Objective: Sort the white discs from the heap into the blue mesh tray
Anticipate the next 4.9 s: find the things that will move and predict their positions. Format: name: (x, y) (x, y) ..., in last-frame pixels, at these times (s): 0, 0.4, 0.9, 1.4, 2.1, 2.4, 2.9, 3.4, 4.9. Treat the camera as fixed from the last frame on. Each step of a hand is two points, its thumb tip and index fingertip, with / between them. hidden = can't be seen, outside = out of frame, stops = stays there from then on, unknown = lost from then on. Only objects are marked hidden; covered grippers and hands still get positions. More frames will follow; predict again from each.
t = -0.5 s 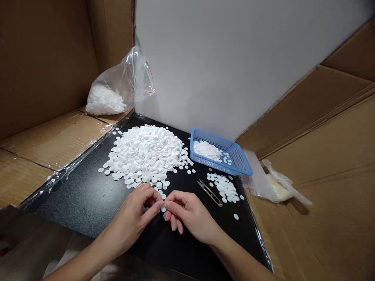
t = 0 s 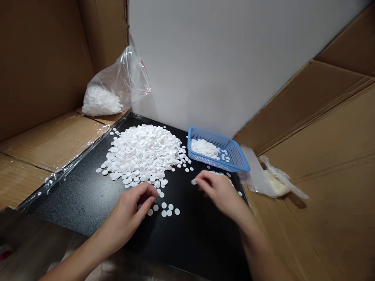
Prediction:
white disc: (177, 212) (177, 212) (176, 213) (174, 215) (172, 223) stops
left hand: (152, 196)/(155, 201) (144, 193)/(147, 200) (147, 195)/(147, 202) (142, 192)/(146, 198) (143, 196)/(145, 200) (144, 198)/(146, 201) (143, 198)/(145, 205) (136, 196)/(141, 202) (138, 191)/(142, 196)
right hand: (195, 181)/(195, 189) (204, 174)/(202, 182) (176, 211)/(172, 210) (178, 217)/(176, 214) (169, 201)/(164, 206) (159, 193)/(159, 193) (162, 197)/(160, 197) (157, 200)/(158, 203) (155, 197)/(156, 201)

